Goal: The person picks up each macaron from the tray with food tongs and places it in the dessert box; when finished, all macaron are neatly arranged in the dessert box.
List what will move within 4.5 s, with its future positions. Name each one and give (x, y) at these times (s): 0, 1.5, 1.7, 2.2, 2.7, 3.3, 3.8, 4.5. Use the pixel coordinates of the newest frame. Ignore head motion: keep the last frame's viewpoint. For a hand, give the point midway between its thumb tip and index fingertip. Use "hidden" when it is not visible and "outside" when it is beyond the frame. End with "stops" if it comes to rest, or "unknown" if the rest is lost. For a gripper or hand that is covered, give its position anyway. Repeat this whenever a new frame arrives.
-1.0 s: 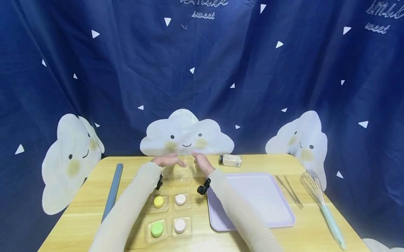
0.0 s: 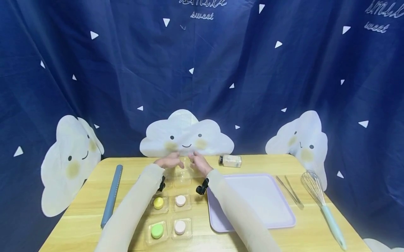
clear plastic dome lid: (185, 162) (180, 150) (179, 152) (178, 154) (177, 151) (182, 166) (182, 170) (182, 187)
left hand: (181, 160) (172, 145) (173, 152) (176, 158) (174, 152) (177, 166) (177, 170) (178, 188)
right hand: (190, 153) (185, 149) (182, 154) (182, 158) (182, 156) (184, 164) (183, 170) (185, 188)

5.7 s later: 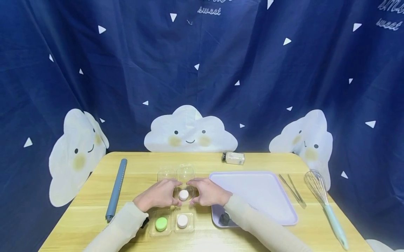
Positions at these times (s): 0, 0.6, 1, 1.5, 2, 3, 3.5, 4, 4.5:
clear plastic dome lid: (167, 175) (167, 175) (167, 175) (167, 175) (167, 175) (166, 173) (167, 172) (167, 169) (174, 154)
left hand: (180, 195) (181, 196) (181, 195) (181, 190) (163, 155) (163, 171) (163, 174) (164, 169) (167, 150)
right hand: (186, 194) (187, 194) (188, 194) (188, 190) (183, 159) (170, 167) (170, 168) (169, 168) (175, 155)

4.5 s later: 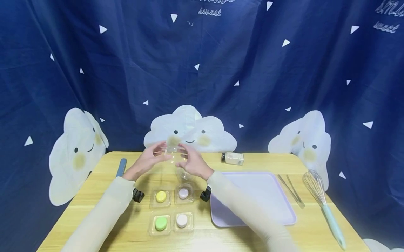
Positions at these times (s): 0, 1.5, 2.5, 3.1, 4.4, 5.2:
clear plastic dome lid: (174, 154) (177, 153) (168, 184) (162, 207) (160, 221) (158, 223)
left hand: (167, 149) (173, 154) (162, 185) (158, 207) (156, 224) (156, 226)
right hand: (175, 154) (176, 153) (171, 185) (165, 207) (162, 225) (160, 222)

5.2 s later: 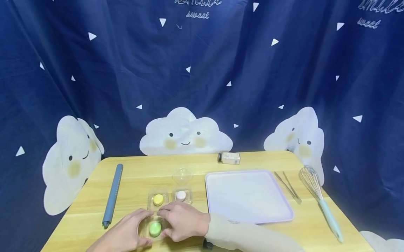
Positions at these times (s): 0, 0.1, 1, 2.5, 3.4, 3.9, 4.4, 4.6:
clear plastic dome lid: (182, 176) (182, 176) (182, 176) (182, 176) (180, 168) (179, 165) (181, 151) (179, 151)
left hand: (153, 229) (152, 227) (158, 140) (179, 173) (177, 169) (175, 165) (169, 148) (168, 147)
right hand: (157, 226) (156, 222) (185, 137) (184, 171) (180, 168) (179, 166) (185, 151) (184, 151)

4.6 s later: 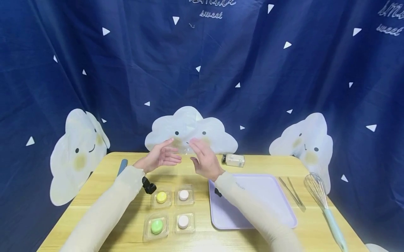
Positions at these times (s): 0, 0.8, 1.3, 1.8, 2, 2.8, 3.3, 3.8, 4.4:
clear plastic dome lid: (186, 151) (180, 153) (176, 154) (185, 166) (187, 171) (183, 216) (183, 220) stops
left hand: (174, 145) (179, 153) (175, 154) (180, 167) (181, 172) (180, 216) (179, 222) stops
right hand: (190, 150) (185, 159) (185, 154) (188, 164) (189, 171) (187, 215) (188, 220) stops

